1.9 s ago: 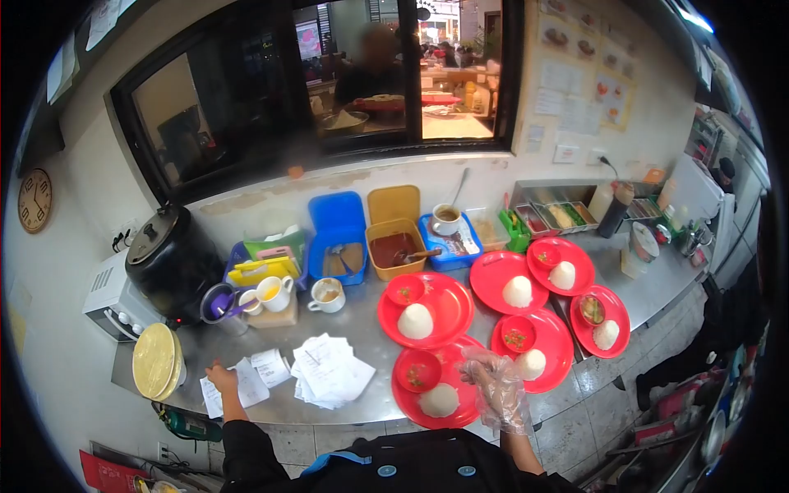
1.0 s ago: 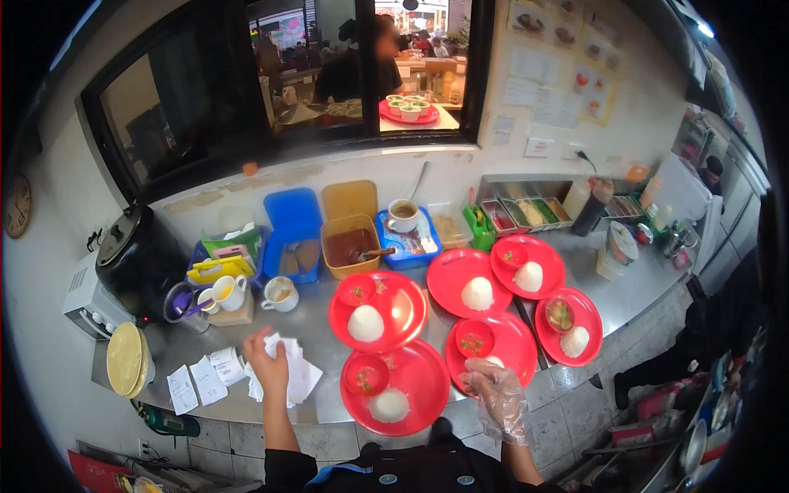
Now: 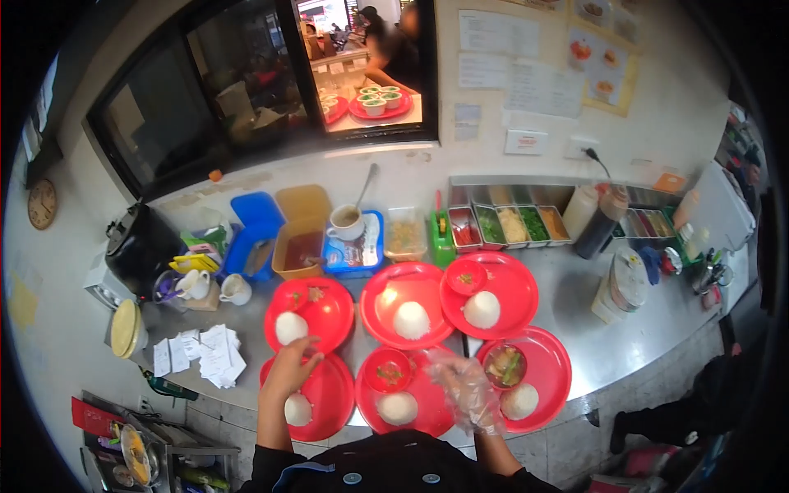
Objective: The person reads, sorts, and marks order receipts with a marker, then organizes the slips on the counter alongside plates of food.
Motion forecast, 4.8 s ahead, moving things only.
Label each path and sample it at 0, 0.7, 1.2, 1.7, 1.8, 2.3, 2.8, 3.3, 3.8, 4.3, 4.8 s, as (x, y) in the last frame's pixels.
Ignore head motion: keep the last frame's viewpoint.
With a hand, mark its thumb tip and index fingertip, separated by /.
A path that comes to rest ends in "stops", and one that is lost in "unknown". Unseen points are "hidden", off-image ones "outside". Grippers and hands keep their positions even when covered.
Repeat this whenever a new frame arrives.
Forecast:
left hand: (321, 358)/(317, 342) (319, 364)/(318, 348) (275, 362)/(272, 350) (271, 383)/(265, 368) (268, 386)/(263, 373) (226, 376)/(221, 361) (249, 399)/(249, 403) (254, 402)/(257, 406) stops
right hand: (440, 368)/(435, 362) (439, 373)/(440, 361) (595, 377)/(604, 375) (601, 373)/(595, 371) stops

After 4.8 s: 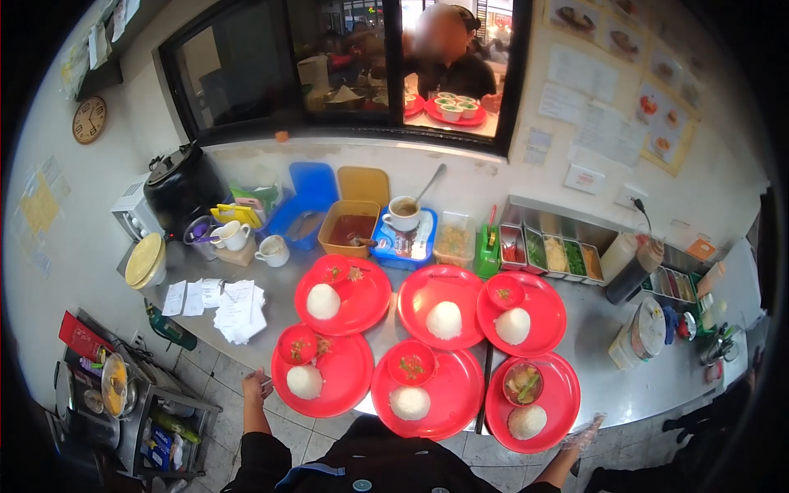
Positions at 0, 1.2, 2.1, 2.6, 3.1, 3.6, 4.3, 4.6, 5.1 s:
pile of paper receipts: (239, 311) (239, 311) (239, 311) (239, 311) (239, 311) (244, 310) (270, 305) stops
left hand: (260, 367)/(258, 372) (298, 293)/(297, 291) (255, 360)/(255, 354) (275, 385)/(274, 364) (259, 376)/(256, 364) (235, 303)/(224, 291) (248, 301)/(245, 288) (233, 316)/(230, 304) (240, 319)/(237, 308)
right hand: (603, 416)/(593, 417) (602, 416)/(595, 417) (601, 416)/(593, 418) (603, 415)/(594, 418) (591, 420)/(595, 419) (600, 424)/(594, 424) (570, 422)/(579, 421) (478, 416)/(493, 414) (444, 444)/(458, 444)

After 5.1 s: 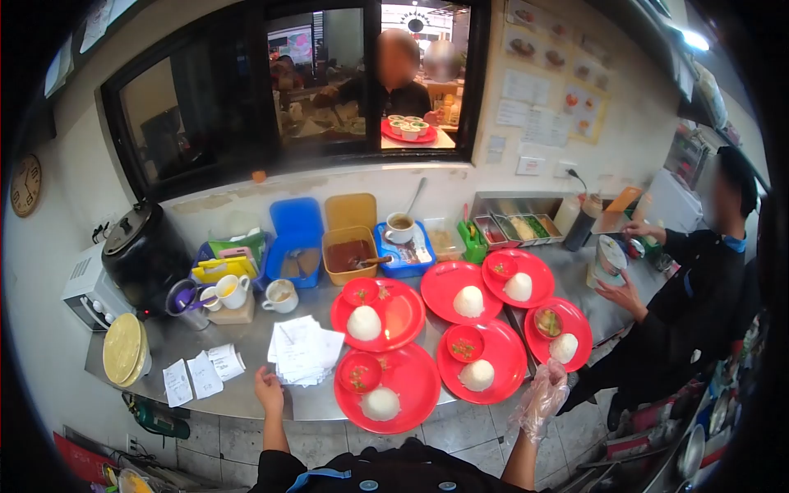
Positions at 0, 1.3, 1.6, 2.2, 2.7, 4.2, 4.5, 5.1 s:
handwritten order slip: (203, 375) (203, 375) (204, 372) (205, 377) (206, 374) (241, 363) stops
large white order slip: hidden hidden hidden hidden hidden outside outside (315, 112)
left hand: (274, 377)/(266, 367) (240, 373)/(237, 360) (192, 374)/(188, 366) (210, 356)/(203, 353) (195, 363)/(185, 358) (217, 349)/(206, 338) (219, 353)/(212, 347) (206, 354)/(206, 355)
right hand: (544, 369)/(550, 365) (339, 337)/(352, 336) (338, 333)/(346, 331) (325, 326)/(328, 323) (322, 326)/(328, 324) (393, 309)/(395, 293) outside (364, 146)/(368, 137)

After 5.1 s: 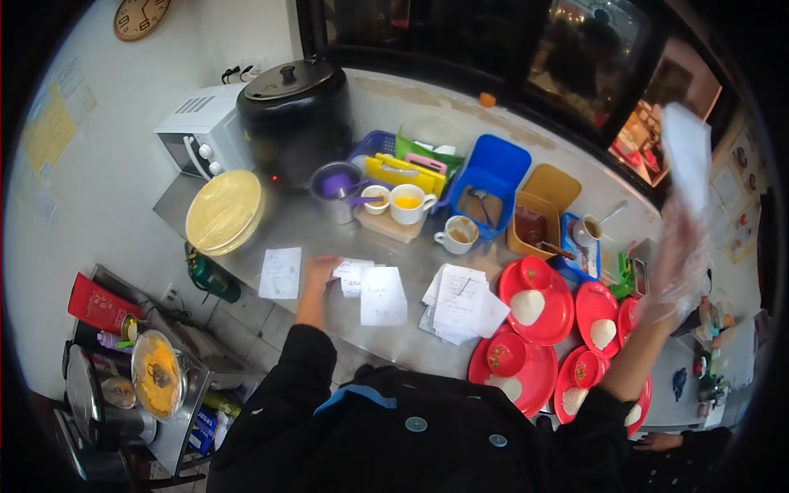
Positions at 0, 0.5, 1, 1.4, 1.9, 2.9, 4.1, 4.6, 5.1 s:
small printed receipts: (353, 270) (399, 236) (534, 253) (616, 317) hidden hidden hidden hidden hidden
large white order slip: (687, 154) (479, 248) (548, 291) (610, 346) (629, 382) (629, 389) (567, 324) (531, 303) (561, 275)
red marker: hidden hidden hidden (632, 248) (632, 248) (632, 248) (632, 248) (631, 248) (659, 277)
left hand: (341, 258)/(337, 258) (379, 235)/(380, 223) (533, 259)/(533, 250) (611, 321)/(615, 318) (628, 283)/(625, 279) (651, 322)/(646, 322) (573, 302)/(573, 299) (537, 288)/(535, 280) (557, 264)/(558, 255)
right hand: (698, 217)/(688, 197) (505, 314)/(495, 292) (562, 340)/(556, 326) (618, 346)/(616, 341) (635, 390)/(635, 390) (639, 392)/(638, 393) (591, 327)/(591, 318) (619, 253)/(621, 255) (646, 265)/(651, 260)

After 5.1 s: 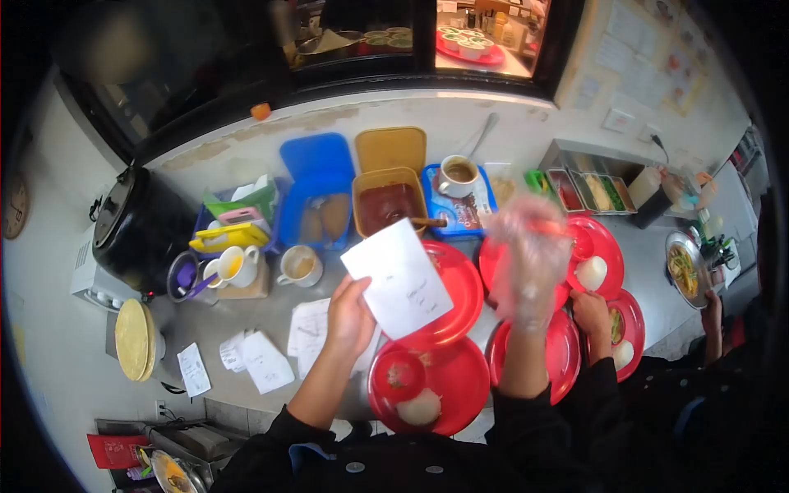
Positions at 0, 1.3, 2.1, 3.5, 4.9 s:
large white order slip: (397, 279) (201, 366) stops
red marker: (545, 228) (295, 429) (526, 355) (561, 246) outside
clear tub of chopped vegetables: (503, 187) (503, 187) (503, 187) (531, 227) (521, 261)
left hand: (365, 280)/(372, 261) (188, 368)/(177, 361) (471, 267)/(487, 245) (509, 176)/(509, 173) outside
right hand: (505, 222)/(513, 208) (282, 417)/(283, 412) (518, 351)/(523, 344) (544, 250)/(542, 260) outside

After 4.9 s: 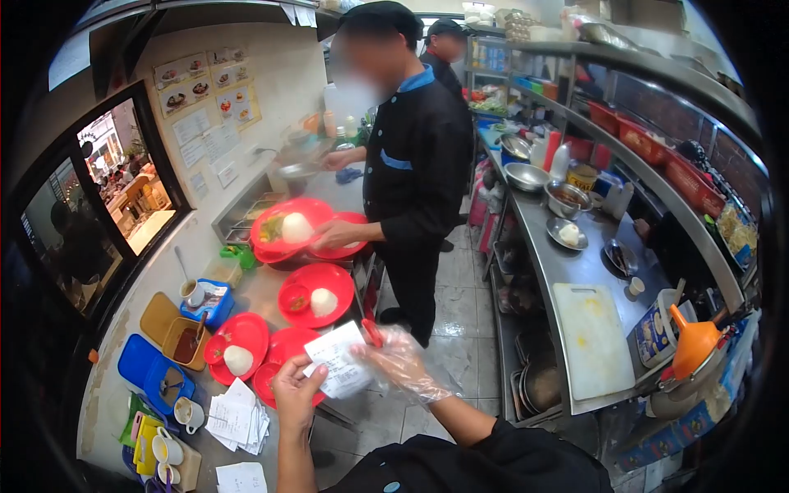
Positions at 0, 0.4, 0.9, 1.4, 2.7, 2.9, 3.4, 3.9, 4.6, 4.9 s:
small printed receipts: (338, 359) (406, 356) (436, 364) (449, 361) (453, 375) (453, 377) (423, 396) (283, 475) outside outside
red marker: (372, 333) (450, 327) (479, 328) (501, 334) (494, 348) (494, 348) (460, 362) (306, 430) (190, 475) (181, 476)
left hand: (322, 367)/(316, 355) (376, 364)/(366, 355) (403, 375)/(408, 367) (420, 381)/(414, 371) (437, 386)/(428, 373) (437, 388)/(425, 376) (402, 409)/(392, 399) outside/(256, 483) outside outside
right hand: (353, 351)/(354, 344) (428, 353)/(426, 338) (459, 349)/(459, 343) (479, 348)/(475, 342) (473, 372)/(468, 360) (475, 375)/(468, 361) (442, 393)/(435, 376) (299, 458)/(288, 442) outside/(200, 489) outside/(191, 489)

